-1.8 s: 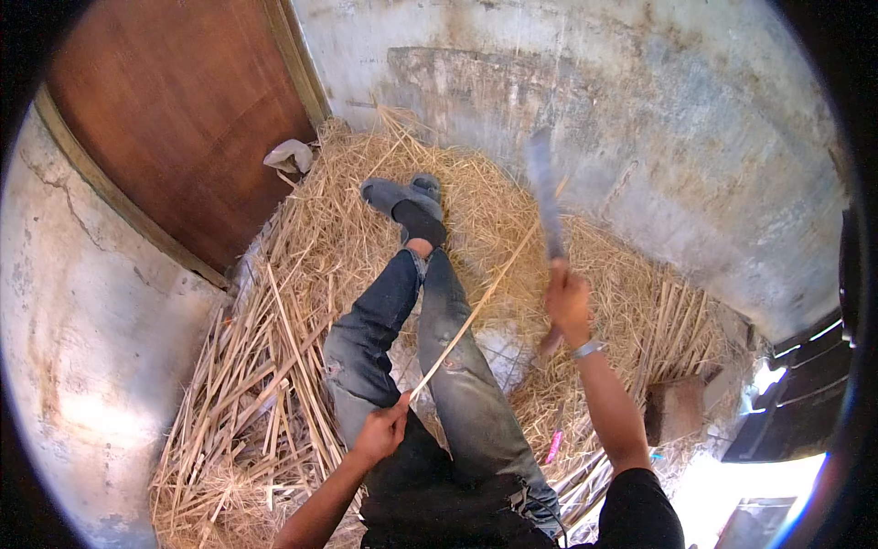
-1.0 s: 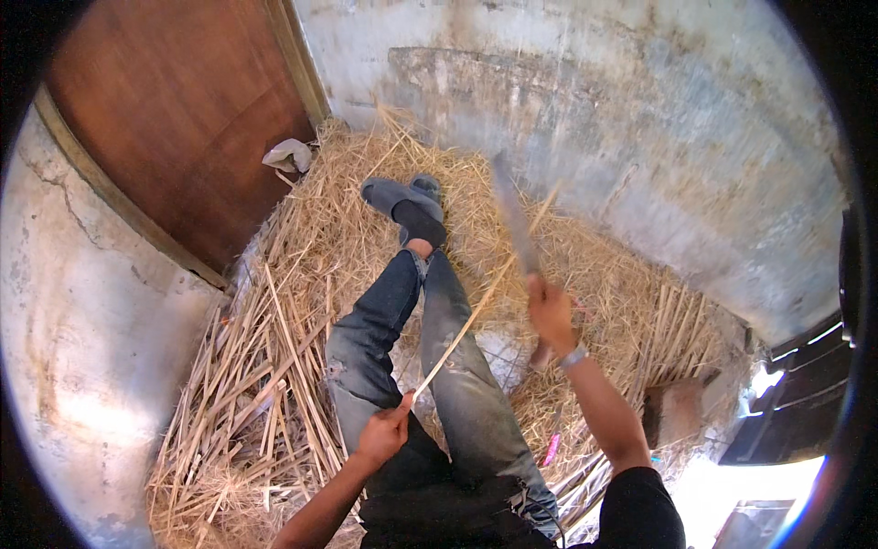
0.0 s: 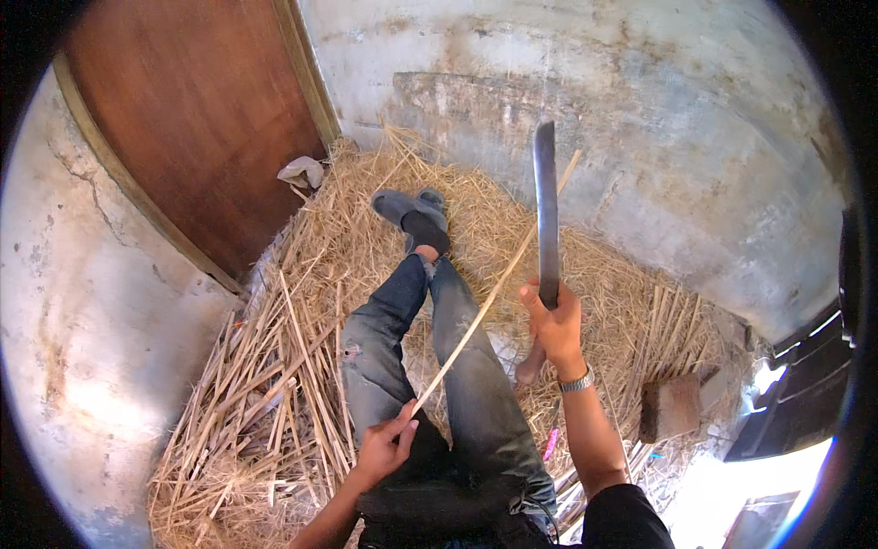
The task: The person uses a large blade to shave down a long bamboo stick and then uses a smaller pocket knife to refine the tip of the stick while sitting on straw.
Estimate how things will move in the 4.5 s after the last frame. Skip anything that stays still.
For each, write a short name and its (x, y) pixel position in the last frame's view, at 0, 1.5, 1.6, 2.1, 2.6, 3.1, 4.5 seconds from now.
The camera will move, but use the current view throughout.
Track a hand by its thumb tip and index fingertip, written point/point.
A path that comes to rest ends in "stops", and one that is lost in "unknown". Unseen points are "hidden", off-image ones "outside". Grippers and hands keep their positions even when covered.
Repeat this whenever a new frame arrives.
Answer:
long thin bamboo stick: (497, 287) (291, 331) (272, 308) (354, 215) (349, 231) (375, 222) (371, 226)
machete with wooden handle: (549, 254) (405, 239) (396, 254) (477, 332) (439, 336) (443, 337) (429, 328)
left hand: (414, 424)/(413, 403) (182, 401)/(174, 350) (160, 346)/(160, 301) (342, 218)/(370, 233) (349, 229)/(360, 249) (371, 222)/(386, 246) (378, 228)/(380, 254)
right hand: (523, 291)/(532, 295) (381, 278)/(385, 294) (382, 274)/(384, 290) (465, 348)/(466, 343) (440, 359)/(442, 355) (452, 353)/(452, 360) (435, 349)/(432, 354)

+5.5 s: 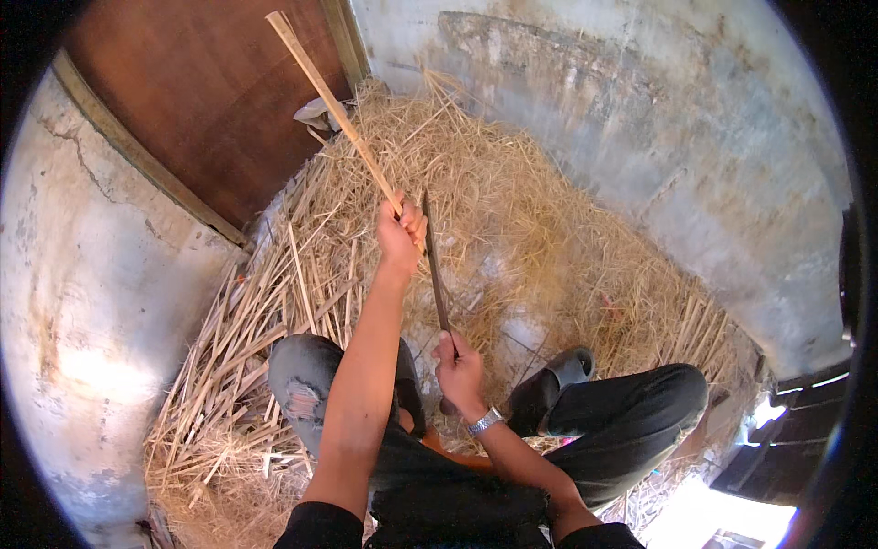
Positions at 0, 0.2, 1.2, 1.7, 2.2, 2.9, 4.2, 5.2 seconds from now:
long thin bamboo stick: (386, 188) (386, 194) (410, 235) (529, 310) (487, 189) (400, 190) (434, 192) (479, 192)
machete with wooden handle: (440, 302) (448, 320) (632, 314) (656, 329) (630, 302) (491, 302) (546, 296) (506, 350)
left hand: (389, 193)/(398, 226) (389, 194)/(398, 227) (296, 183)/(305, 209) (393, 199)/(387, 181) (484, 228)/(484, 233) (384, 174)/(418, 151) (363, 75)/(397, 146) (439, 68)/(460, 146)
right hand: (444, 341)/(438, 343) (451, 350)/(448, 355) (587, 301)/(598, 305) (614, 308)/(622, 315) (590, 303)/(591, 305) (476, 344)/(469, 333) (561, 375)/(536, 362) (533, 367)/(522, 384)

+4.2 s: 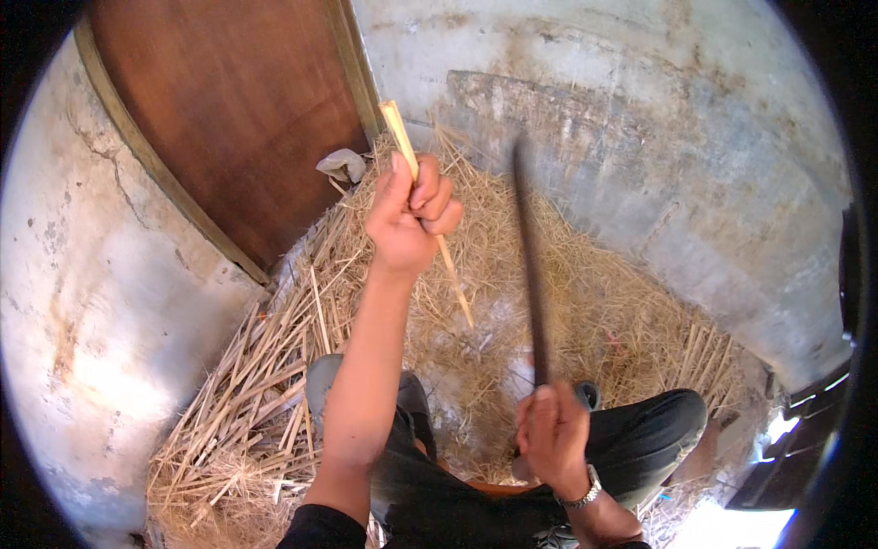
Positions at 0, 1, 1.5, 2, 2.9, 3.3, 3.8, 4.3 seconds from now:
long thin bamboo stick: (439, 239) (472, 238) (455, 232) (453, 231) (445, 236) (449, 237) (458, 239) (448, 233)
machete with wooden handle: (536, 323) (505, 373) (550, 329) (577, 303) (644, 283) (615, 289) (575, 285) (479, 327)
left hand: (385, 151)/(411, 204) (440, 147)/(457, 204) (418, 153)/(440, 198) (399, 151)/(434, 198) (395, 154)/(428, 202) (413, 152)/(429, 201) (414, 150)/(439, 201) (402, 148)/(425, 197)
right hand: (552, 388)/(530, 380) (530, 387)/(521, 403) (550, 373)/(550, 341) (566, 351)/(557, 333) (625, 358)/(622, 321) (583, 370)/(579, 343) (555, 377)/(557, 344) (476, 372)/(481, 350)

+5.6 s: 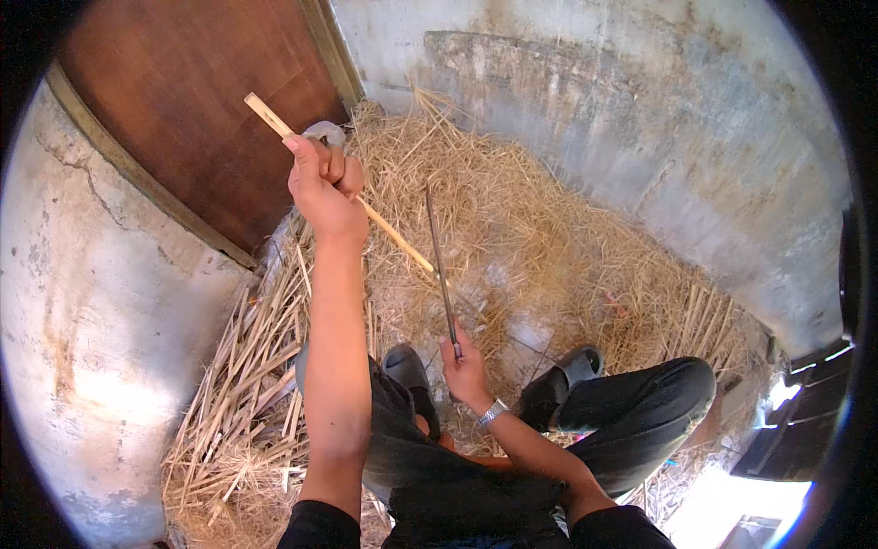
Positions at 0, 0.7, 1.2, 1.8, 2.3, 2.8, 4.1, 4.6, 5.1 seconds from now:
long thin bamboo stick: (373, 215) (391, 204) (401, 183) (396, 202) (395, 200) (390, 204) (429, 195) (437, 195) (427, 204)
machete with wooden handle: (447, 302) (469, 316) (474, 309) (470, 336) (478, 350) (479, 348) (489, 316) (512, 297) (496, 293)
left hand: (283, 139)/(319, 175) (368, 198)/(396, 209) (395, 192)/(414, 208) (386, 204)/(406, 220) (384, 201)/(406, 219) (374, 205)/(395, 221) (427, 202)/(439, 212) (432, 201)/(445, 214) (437, 214)/(443, 230)
right hand: (445, 347)/(454, 327) (465, 341)/(464, 332) (471, 336)/(469, 329) (462, 358)/(466, 344) (470, 367)/(479, 350) (473, 361)/(477, 351) (488, 354)/(488, 341) (496, 344)/(492, 342) (495, 329)/(488, 336)

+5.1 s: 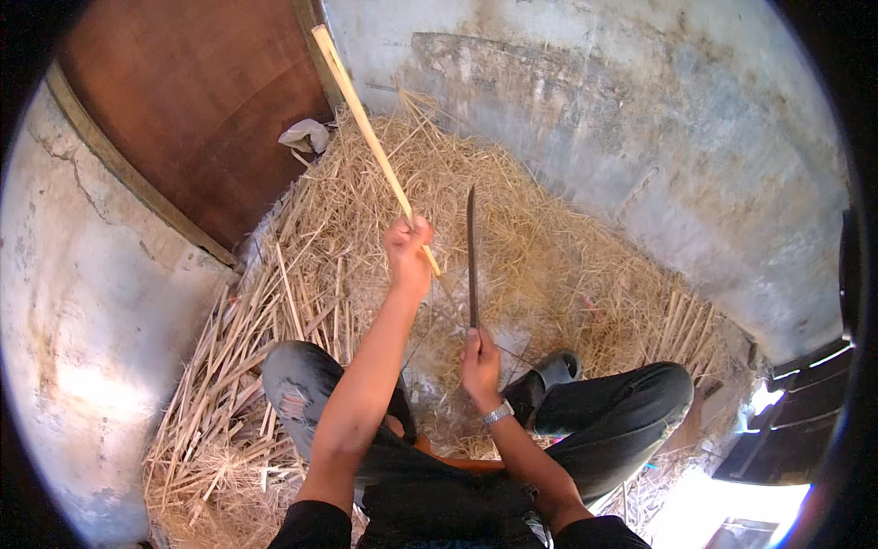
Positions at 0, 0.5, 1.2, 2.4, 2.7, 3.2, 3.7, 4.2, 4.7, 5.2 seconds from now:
long thin bamboo stick: (405, 206) (418, 207) (409, 210) (380, 209) (308, 212) (312, 236) (345, 234) (331, 245) (259, 258) (292, 257)
machete with wooden handle: (473, 295) (461, 344) (466, 337) (466, 373) (460, 372) (489, 345) (597, 253) (615, 211) (604, 213) (596, 209)
left hand: (415, 216)/(420, 232) (407, 214)/(428, 240) (396, 212)/(417, 233) (362, 211)/(388, 229) (262, 198)/(311, 216) (183, 248)/(211, 241) (185, 253)/(201, 248) (168, 251)/(184, 258) (130, 272)/(161, 276) (132, 272)/(153, 289)
right hand: (472, 332)/(465, 338) (458, 363)/(457, 369) (466, 365)/(461, 372) (468, 384)/(464, 396) (460, 382)/(456, 400) (475, 358)/(474, 365) (574, 259)/(573, 262) (572, 242)/(591, 225) (570, 250)/(581, 233) (547, 238)/(569, 224)

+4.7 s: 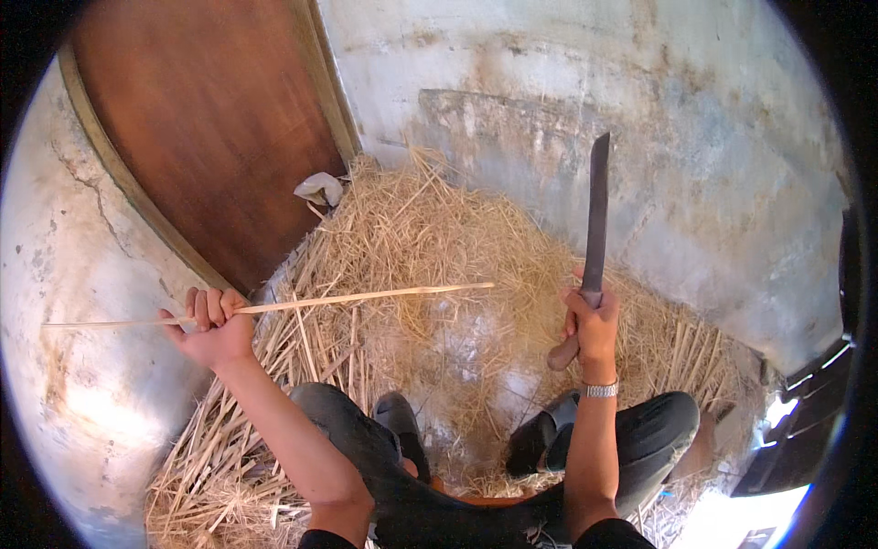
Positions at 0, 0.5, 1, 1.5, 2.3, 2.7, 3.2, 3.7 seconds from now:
long thin bamboo stick: (281, 306) (314, 306) (292, 305) (292, 289) (353, 272) (353, 281) (379, 275) (391, 280)
machete with wooden handle: (595, 254) (588, 252) (563, 247) (490, 264) (432, 256) (402, 268) (444, 248) (463, 239)
left hand: (158, 309)/(188, 316) (160, 309)/(180, 327) (156, 306)/(181, 322) (195, 286)/(241, 301) (228, 290)/(253, 308) (249, 284)/(276, 301) (286, 284)/(312, 299) (309, 279)/(334, 293)
right hand: (566, 291)/(576, 274) (544, 282)/(565, 267) (538, 285)/(544, 269) (479, 311)/(472, 295) (459, 300)/(445, 332) (446, 318)/(438, 347) (453, 307)/(440, 332) (462, 294)/(443, 319)

